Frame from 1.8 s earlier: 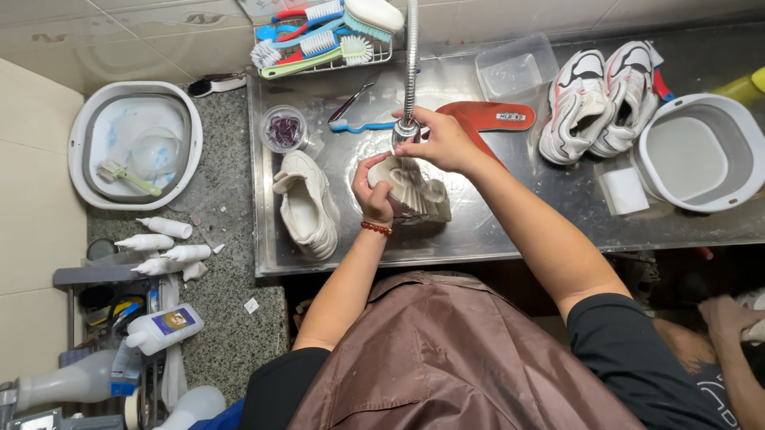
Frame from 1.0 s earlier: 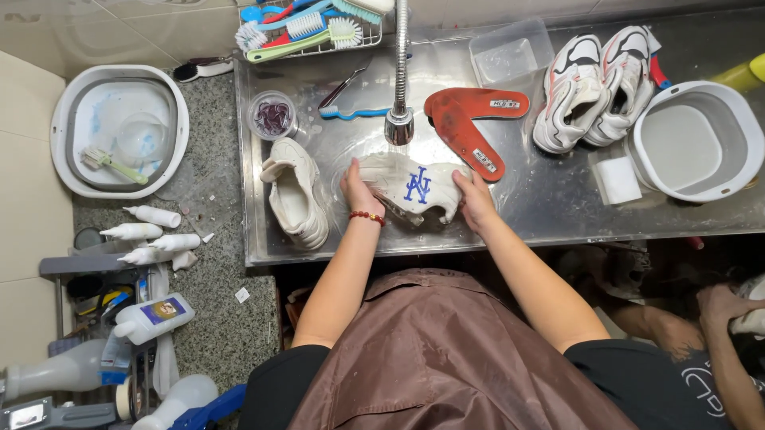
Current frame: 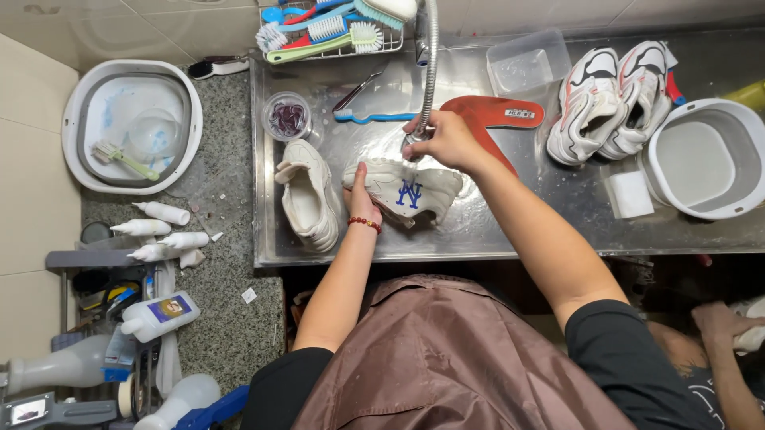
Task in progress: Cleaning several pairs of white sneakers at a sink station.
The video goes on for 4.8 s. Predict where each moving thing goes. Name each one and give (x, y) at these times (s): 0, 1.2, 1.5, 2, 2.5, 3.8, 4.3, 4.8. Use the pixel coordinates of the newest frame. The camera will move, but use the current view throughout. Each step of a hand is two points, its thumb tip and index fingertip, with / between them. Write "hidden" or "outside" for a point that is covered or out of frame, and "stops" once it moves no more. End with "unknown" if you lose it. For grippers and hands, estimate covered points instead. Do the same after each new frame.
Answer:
white sneaker with blue NY logo: (404, 190) (401, 179) (406, 181) (405, 179) (398, 173) (386, 178) (392, 192) (416, 192)
flexible chrome faucet sprayer: (417, 135) (417, 122) (407, 124) (401, 123) (413, 122) (426, 131) (417, 134) (417, 134)
left hand: (362, 165)/(357, 164) (358, 149)/(364, 137) (354, 146)/(363, 142) (357, 154)/(367, 144) (367, 144)/(378, 138) (326, 151)/(330, 143) (334, 169)/(341, 162) (354, 164)/(370, 170)
right hand: (409, 150)/(409, 131) (406, 136)/(406, 113) (397, 137)/(398, 117) (398, 131)/(397, 109) (400, 131)/(400, 111) (415, 143)/(415, 124) (439, 160)/(443, 145) (463, 182)/(465, 178)

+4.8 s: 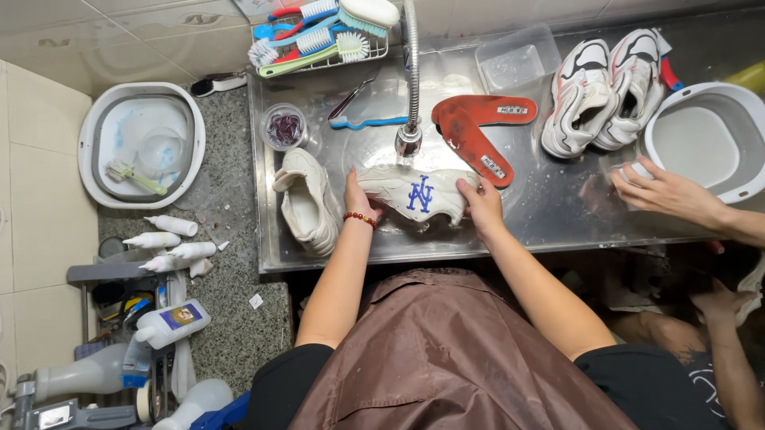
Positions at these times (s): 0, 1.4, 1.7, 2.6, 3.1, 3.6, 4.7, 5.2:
white sneaker with blue NY logo: (415, 192) (399, 174) (375, 172) (420, 154) (453, 153) (441, 166) (453, 159) (455, 162)
left hand: (352, 168)/(369, 172) (330, 154)/(338, 145) (311, 153)/(318, 145) (361, 162)/(365, 155) (412, 167)/(399, 144) (399, 165)/(393, 155) (416, 169)/(403, 150) (400, 148)/(405, 145)
right hand: (460, 180)/(463, 176) (464, 174)/(452, 162) (433, 166)/(424, 157) (476, 149)/(472, 133) (513, 160)/(509, 141) (493, 177)/(491, 149) (503, 171)/(501, 150) (509, 170)/(506, 158)

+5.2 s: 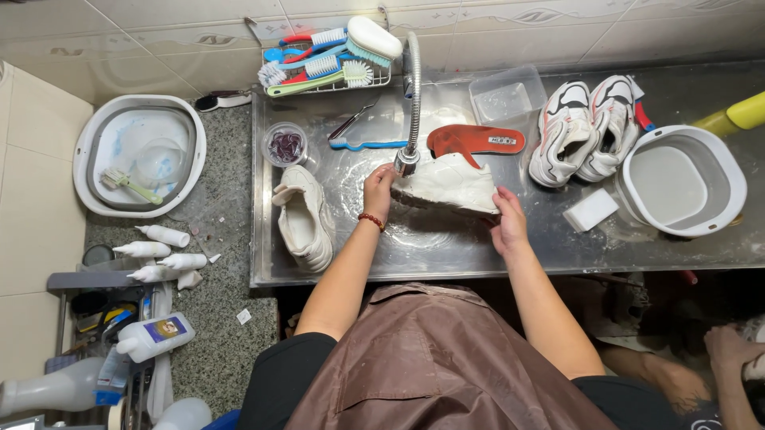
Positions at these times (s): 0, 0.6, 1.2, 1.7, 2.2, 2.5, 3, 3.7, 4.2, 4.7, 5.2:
white sneaker with blue NY logo: (446, 186) (426, 207) (369, 204) (359, 201) (431, 204) (430, 202) (412, 196) (400, 191) (384, 199) (366, 202) (371, 212)
left hand: (393, 170)/(398, 168) (368, 175)/(372, 164) (313, 194)/(312, 185) (331, 191)/(299, 182) (411, 193)/(370, 170) (391, 179)/(376, 171) (395, 181)/(362, 161) (388, 190)/(364, 165) (364, 194)/(326, 163) (361, 221)/(328, 189) (370, 235)/(353, 203)
right hand: (497, 195)/(494, 184) (483, 201)/(467, 212) (424, 193)/(410, 202) (417, 180)/(393, 191) (485, 197)/(460, 202) (486, 200)/(458, 220) (462, 206)/(441, 238) (431, 214)/(428, 217) (433, 198)/(433, 214) (410, 196)/(412, 198) (394, 205)/(394, 193)

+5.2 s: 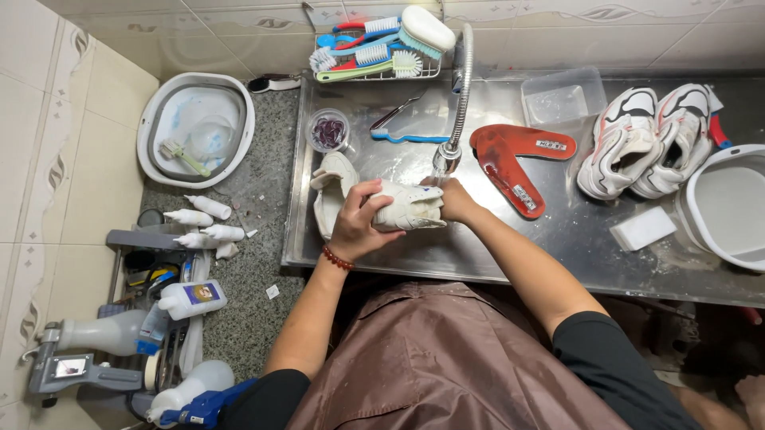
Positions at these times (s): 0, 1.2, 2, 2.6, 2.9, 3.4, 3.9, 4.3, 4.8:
white sneaker with blue NY logo: (400, 207) (424, 153) (446, 167) (460, 177) (452, 184) (456, 209) (447, 198) (430, 194) (411, 182)
left hand: (398, 228)/(384, 195) (406, 194)/(400, 163) (435, 200)/(436, 196) (424, 184)/(430, 180) (423, 184)/(425, 177) (428, 172)/(427, 170) (416, 169)/(419, 172) (411, 175)/(405, 181) (417, 184)/(407, 166)
right hand: (424, 202)/(425, 190) (418, 202)/(415, 200) (467, 190)/(462, 188) (473, 204)/(469, 193) (464, 207)/(459, 200) (492, 211)/(459, 232) (505, 198)/(471, 215) (480, 191)/(471, 197) (445, 195)/(443, 203)

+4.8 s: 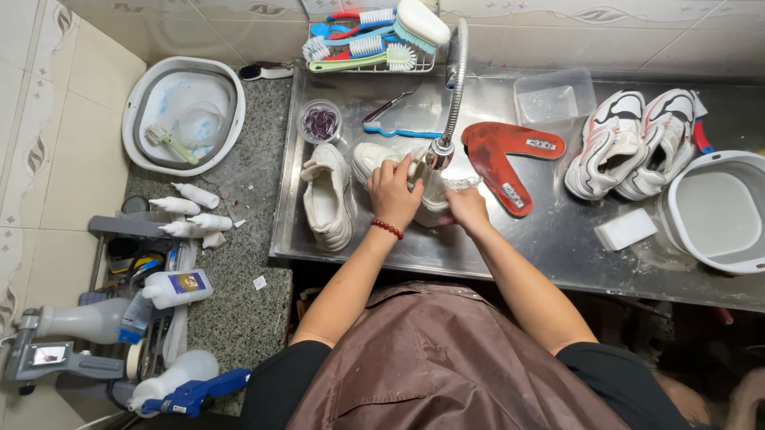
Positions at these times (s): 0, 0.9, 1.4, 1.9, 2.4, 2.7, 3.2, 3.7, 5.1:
white sneaker with blue NY logo: (415, 179) (419, 187) (410, 182) (429, 188) (482, 204) (457, 205) (422, 191) (433, 193) (427, 213)
small clear cup with purple contents: (319, 122) (319, 122) (319, 122) (319, 122) (319, 122) (319, 122) (319, 122) (319, 122) (303, 91)
left hand: (422, 181)/(413, 163) (432, 197)/(424, 183) (393, 184)/(351, 157) (406, 164)/(375, 163) (429, 170)/(429, 181) (408, 160)/(413, 156) (373, 177)/(376, 172) (336, 139)/(333, 133) (312, 120)/(287, 55)
right hand: (448, 194)/(446, 202) (466, 184)/(463, 178) (458, 193)/(453, 199) (476, 189)/(464, 203) (539, 197)/(527, 200) (506, 198)/(493, 209) (468, 190)/(467, 182) (470, 215)/(494, 184) (463, 235)/(472, 185)

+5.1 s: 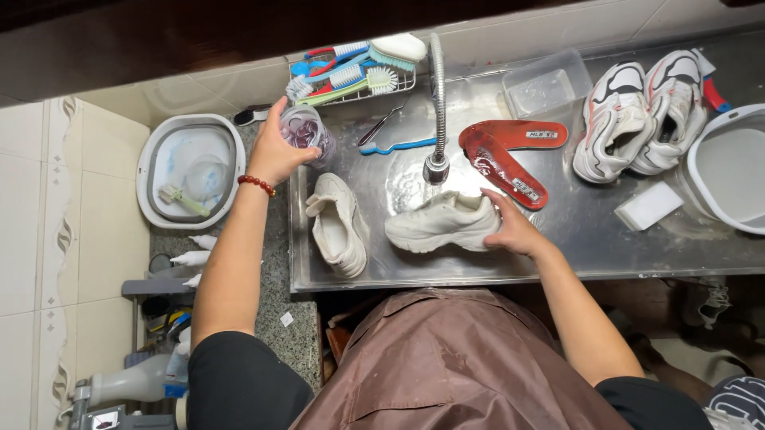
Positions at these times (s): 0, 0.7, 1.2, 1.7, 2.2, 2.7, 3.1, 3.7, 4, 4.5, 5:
white sneaker with blue NY logo: (445, 223) (418, 198) (412, 191) (441, 218) (453, 232) stops
small clear cup with purple contents: (304, 130) (317, 146) (320, 145) (329, 154) (329, 154) (329, 154) (329, 154) (329, 154) (329, 154) (329, 154) (318, 150)
white shoelaces: hidden (575, 231) (575, 231) (575, 231) (568, 226) (538, 220) (470, 205) (453, 202) (448, 192) (378, 168) (321, 148)
left hand: (317, 154)/(283, 97) (336, 160)/(301, 136) (332, 153)/(300, 125) (420, 190)/(420, 189) (419, 177)/(422, 178) (444, 202)/(442, 196) (447, 190)/(470, 188) (429, 171)/(451, 174) (443, 192)/(440, 180) (387, 166)/(386, 178) (309, 125)/(311, 132)
right hand: (485, 239)/(486, 188) (458, 216)/(461, 197) (455, 213)/(462, 200) (476, 233)/(478, 222) (541, 239)/(584, 201) (534, 217)/(535, 208) (465, 198)/(463, 191) (468, 172)/(451, 174) (457, 169)/(440, 177) (463, 192)/(452, 193) (490, 202)/(475, 205)

